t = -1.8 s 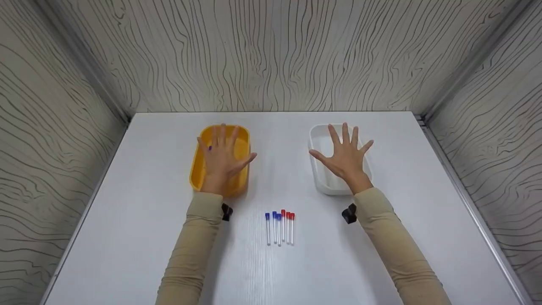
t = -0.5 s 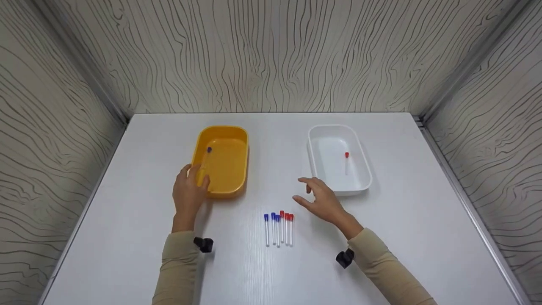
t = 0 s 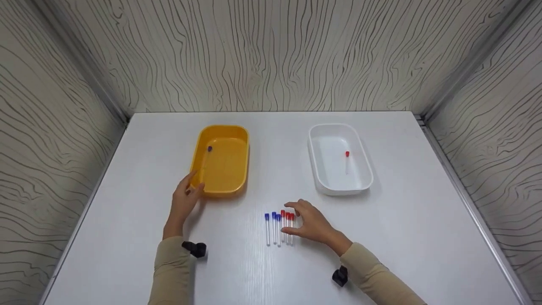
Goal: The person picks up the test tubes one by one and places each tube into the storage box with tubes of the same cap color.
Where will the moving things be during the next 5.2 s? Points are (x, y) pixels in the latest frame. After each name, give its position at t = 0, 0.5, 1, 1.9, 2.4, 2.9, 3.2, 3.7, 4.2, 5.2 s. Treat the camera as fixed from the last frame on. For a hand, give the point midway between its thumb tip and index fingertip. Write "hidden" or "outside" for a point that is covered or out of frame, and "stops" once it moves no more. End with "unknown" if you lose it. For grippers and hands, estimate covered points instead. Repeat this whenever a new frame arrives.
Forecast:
blue-capped test tube: (279, 230) (279, 230) (279, 229) (270, 214) (261, 193) (257, 177) (251, 175) (248, 174) (208, 185) (208, 185)
right hand: (289, 225) (283, 238) (283, 237) (276, 221) (267, 200) (262, 184) (256, 181) (253, 179) (253, 180) (265, 199)

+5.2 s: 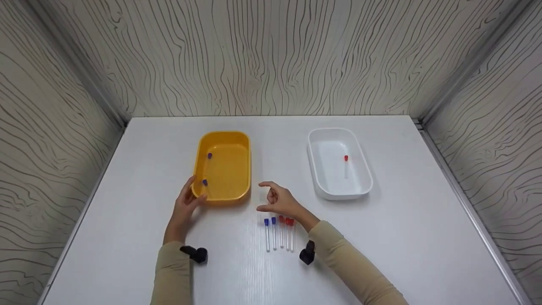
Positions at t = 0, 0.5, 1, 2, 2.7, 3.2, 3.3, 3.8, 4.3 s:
blue-capped test tube: (274, 233) (274, 233) (274, 233) (274, 232) (269, 226) (261, 213) (260, 210) (253, 195) (248, 186)
right hand: (264, 204) (272, 223) (277, 234) (278, 239) (273, 232) (267, 220) (266, 217) (258, 201) (253, 192)

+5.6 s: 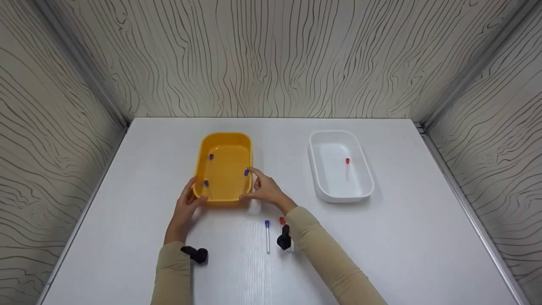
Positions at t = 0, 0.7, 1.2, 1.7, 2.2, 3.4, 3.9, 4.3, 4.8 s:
blue-capped test tube: (245, 183) (212, 184) stops
blue-capped test tube: (268, 236) (268, 236) (268, 236) (268, 236) (268, 236) (268, 236) (267, 237) (266, 234) (261, 225)
right hand: (250, 189) (253, 195) (257, 204) (263, 210) (267, 220) (272, 241) (272, 244) (271, 240) (266, 231)

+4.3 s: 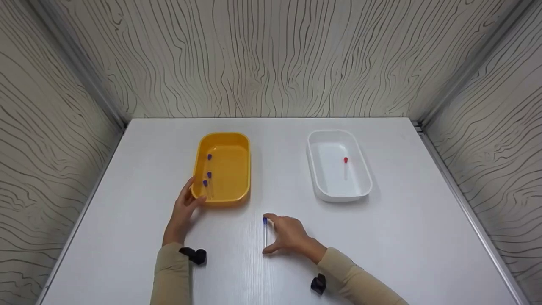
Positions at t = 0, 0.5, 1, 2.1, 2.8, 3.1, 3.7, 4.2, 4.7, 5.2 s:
blue-capped test tube: (265, 234) (260, 225) (255, 210) (245, 187) (241, 183) (241, 182) (215, 184) stops
right hand: (270, 240) (265, 231) (260, 217) (249, 193) (246, 190) (246, 189) (247, 190) (256, 193) (275, 195) (308, 195)

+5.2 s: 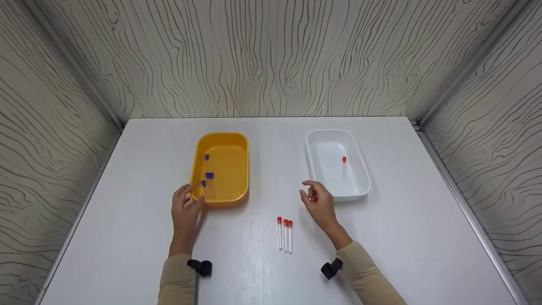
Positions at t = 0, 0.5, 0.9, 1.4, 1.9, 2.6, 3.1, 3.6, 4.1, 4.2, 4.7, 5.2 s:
red-capped test tube: (279, 233) (279, 233) (279, 233) (279, 233) (279, 233) (279, 233) (279, 233) (279, 232) (283, 224) (286, 221) (298, 208) (309, 195)
left hand: (206, 197) (207, 202) (216, 207) (238, 216) (262, 225) (285, 238) (288, 240) (288, 239) (291, 231) (294, 228) (305, 215) (317, 201)
right hand: (307, 195) (347, 195) (365, 193) stops

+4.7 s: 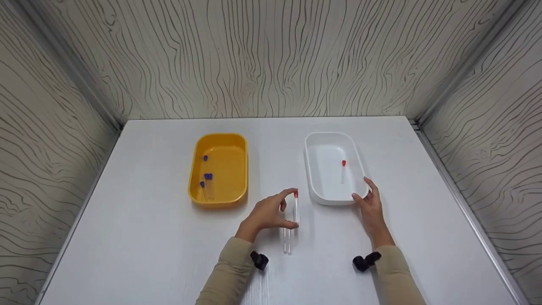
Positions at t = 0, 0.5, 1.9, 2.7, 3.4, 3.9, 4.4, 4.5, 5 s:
red-capped test tube: (296, 208) (308, 195) (312, 181) (346, 189) stops
left hand: (304, 215) (316, 202) (319, 188) (312, 197) (296, 218) (293, 237) (292, 241) stops

